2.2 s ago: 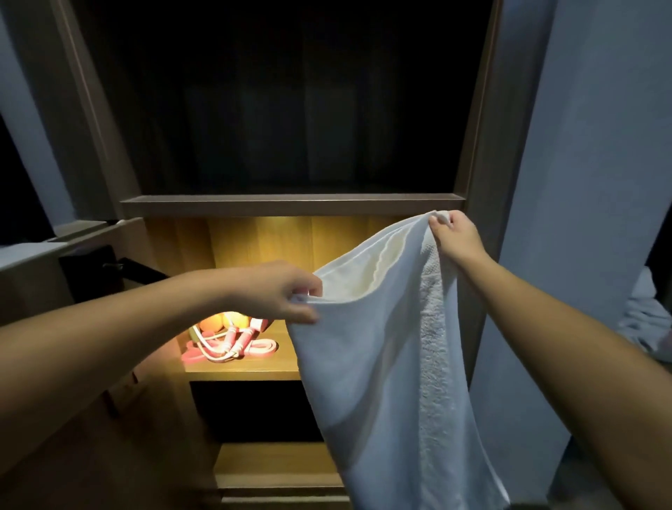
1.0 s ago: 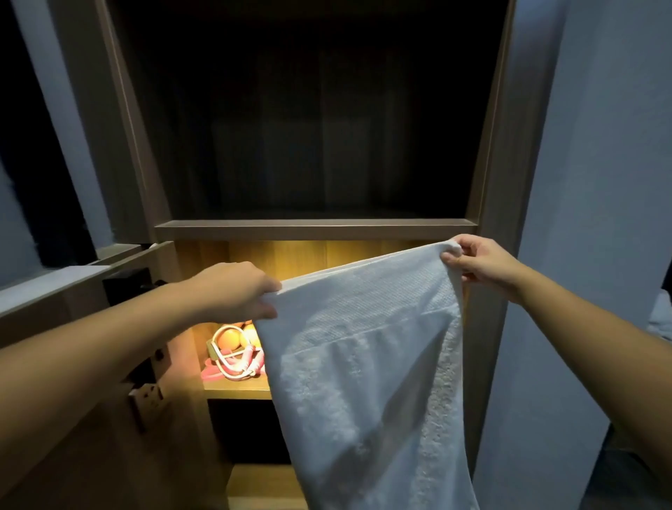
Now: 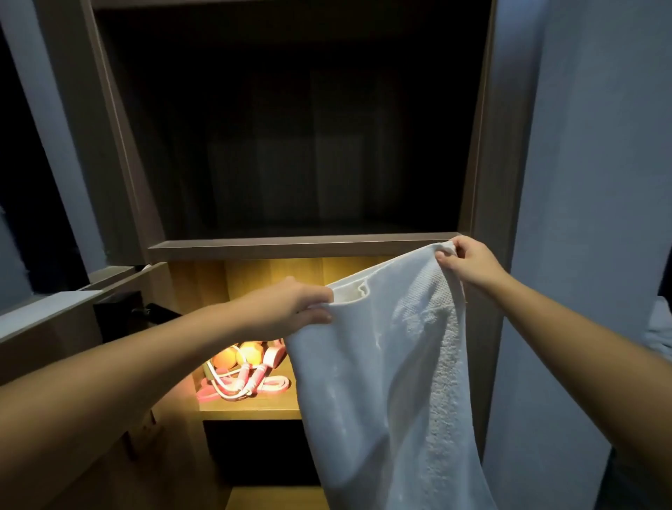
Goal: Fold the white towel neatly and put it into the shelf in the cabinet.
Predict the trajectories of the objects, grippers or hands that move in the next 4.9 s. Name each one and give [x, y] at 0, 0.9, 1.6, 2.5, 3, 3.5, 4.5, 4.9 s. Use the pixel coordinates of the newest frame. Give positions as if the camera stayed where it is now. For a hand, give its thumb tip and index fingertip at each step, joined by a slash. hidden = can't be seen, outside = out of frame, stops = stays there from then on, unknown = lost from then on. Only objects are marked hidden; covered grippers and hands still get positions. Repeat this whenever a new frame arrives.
white towel: [388, 384] [371, 361] [357, 371] [358, 363] [361, 362] [355, 331] [370, 409] outside
left hand: [334, 314]/[335, 315] [281, 256]/[272, 257] [272, 280]/[284, 252] [276, 221]/[282, 239] [279, 208]/[281, 229] [254, 185]/[260, 204] [269, 278]/[274, 297] [193, 383]/[223, 394]
right hand: [436, 251]/[441, 255] [440, 224]/[445, 231] [428, 244]/[433, 248] [450, 231]/[450, 237] [430, 213]/[427, 221] [436, 187]/[434, 199] [466, 279]/[459, 294] [551, 372]/[518, 377]

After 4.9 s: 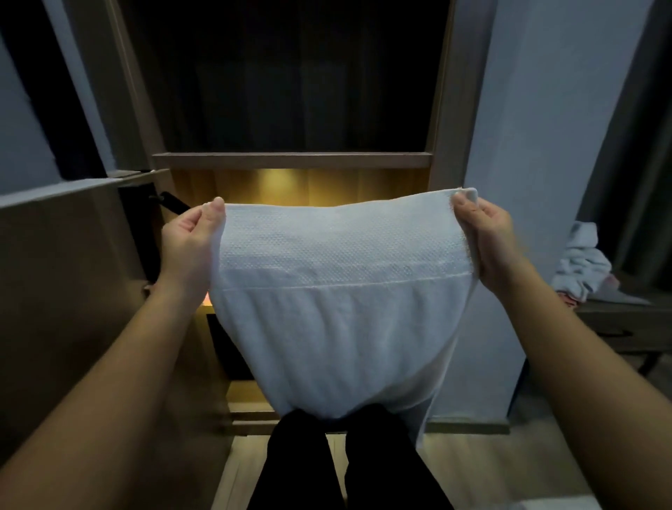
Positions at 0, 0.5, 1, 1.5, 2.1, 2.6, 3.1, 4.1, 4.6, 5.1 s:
white towel: [344, 310] [352, 346] [347, 422] [351, 472] [339, 463] [340, 459] [340, 441] [355, 437] [363, 419] [355, 455]
left hand: [220, 198]/[239, 215] [124, 149]/[176, 160] [217, 256]/[233, 265] [281, 372]/[273, 384] [265, 388]/[261, 404] [275, 388]/[273, 401] [267, 367]/[267, 376] [358, 376]/[366, 363] [386, 354]/[384, 354] [372, 380]/[349, 394]
right hand: [451, 193]/[435, 207] [579, 159]/[527, 174] [477, 257]/[455, 264] [410, 375]/[412, 383] [391, 384]/[392, 393] [391, 382]/[395, 395] [396, 364]/[398, 364] [384, 383]/[382, 370] [384, 368]/[381, 358] [388, 383]/[391, 402]

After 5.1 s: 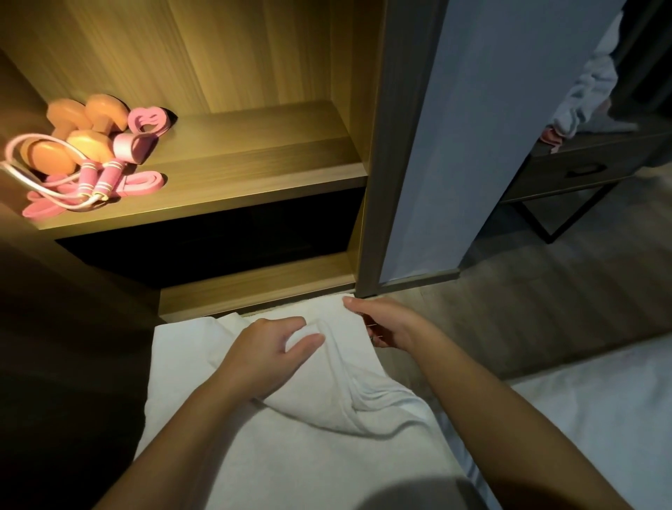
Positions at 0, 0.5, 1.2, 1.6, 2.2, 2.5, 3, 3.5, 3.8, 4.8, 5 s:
white towel: [310, 421] [305, 420] [307, 422] [306, 402] [175, 197] [93, 159] [147, 194] [88, 199] [153, 214] [179, 207] [190, 222]
left hand: [320, 330]/[291, 350] [326, 345]/[320, 339] [321, 348]/[320, 338] [258, 276]/[263, 259] outside outside outside outside outside outside outside
right hand: [343, 303]/[349, 323] [341, 314]/[344, 322] [344, 297]/[353, 301] [359, 300]/[361, 304] [413, 256]/[410, 257] [438, 245]/[435, 246] [444, 254]/[432, 246] [248, 226]/[264, 166] [168, 184]/[175, 110] [371, 292]/[369, 275] [380, 298]/[382, 279]

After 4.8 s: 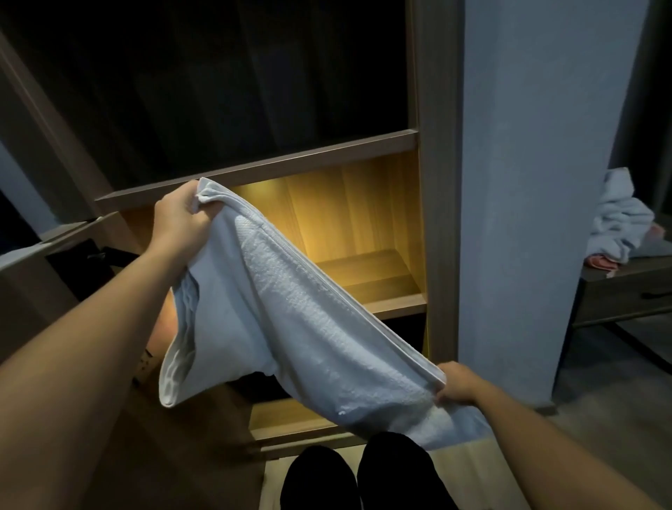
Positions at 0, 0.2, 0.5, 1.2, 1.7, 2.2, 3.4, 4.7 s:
white towel: [299, 326] [303, 336] [301, 340] [301, 358] [314, 315] [317, 302] outside outside
left hand: [219, 198]/[223, 193] [221, 201]/[224, 197] [229, 212]/[232, 210] [276, 249]/[268, 247] [231, 270]/[228, 271] [212, 209]/[210, 207] outside [277, 457]/[272, 469]
right hand: [434, 403]/[432, 387] [444, 410]/[445, 393] [443, 411]/[452, 398] [289, 255]/[293, 262] [331, 184]/[330, 193] [375, 156]/[373, 171] outside/[606, 440] [420, 416]/[428, 426]

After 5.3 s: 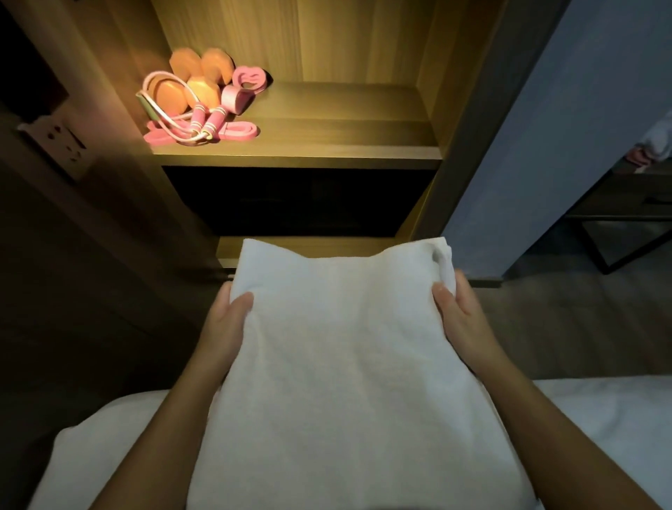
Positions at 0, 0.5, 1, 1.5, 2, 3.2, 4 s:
white towel: [352, 379] [347, 363] [347, 380] [344, 377] [344, 371] [346, 336] [349, 338]
left hand: [251, 290]/[254, 277] [257, 276]/[259, 287] [257, 341]/[254, 342] [249, 341]/[247, 348] [264, 290]/[257, 297] [249, 346]/[232, 333] [243, 343]/[237, 327]
right hand: [433, 277]/[432, 267] [424, 265]/[422, 272] [442, 317]/[441, 329] [441, 318]/[443, 331] [429, 299]/[426, 304] [462, 344]/[456, 331] [460, 357]/[442, 325]

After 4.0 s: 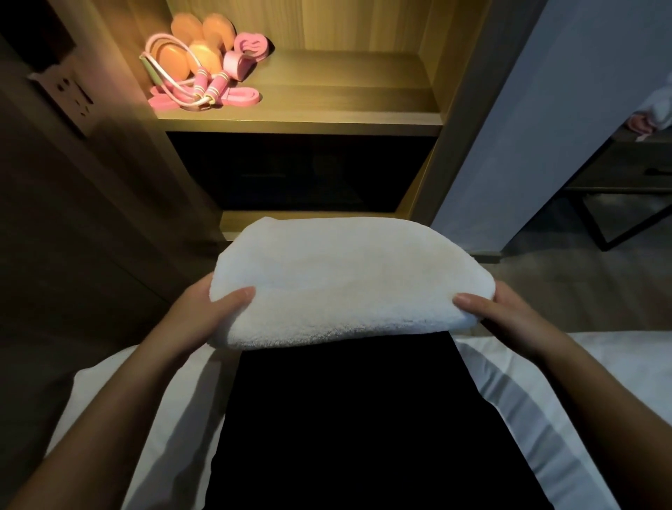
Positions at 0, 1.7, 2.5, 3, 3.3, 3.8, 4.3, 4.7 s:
white towel: [349, 282] [345, 288] [346, 289] [345, 288] [347, 293] stops
left hand: [249, 285]/[243, 273] [227, 295]/[236, 300] [77, 380]/[119, 373] [249, 280]/[246, 288] [245, 280]/[236, 288] [251, 282]/[243, 290] [234, 277]/[249, 288] [219, 286]/[240, 306]
right hand: [453, 296]/[437, 272] [464, 296]/[451, 302] [458, 305]/[442, 306] [438, 279]/[440, 282] [446, 279]/[451, 280] [451, 280]/[450, 293] [469, 273]/[449, 292] [483, 268]/[444, 292]

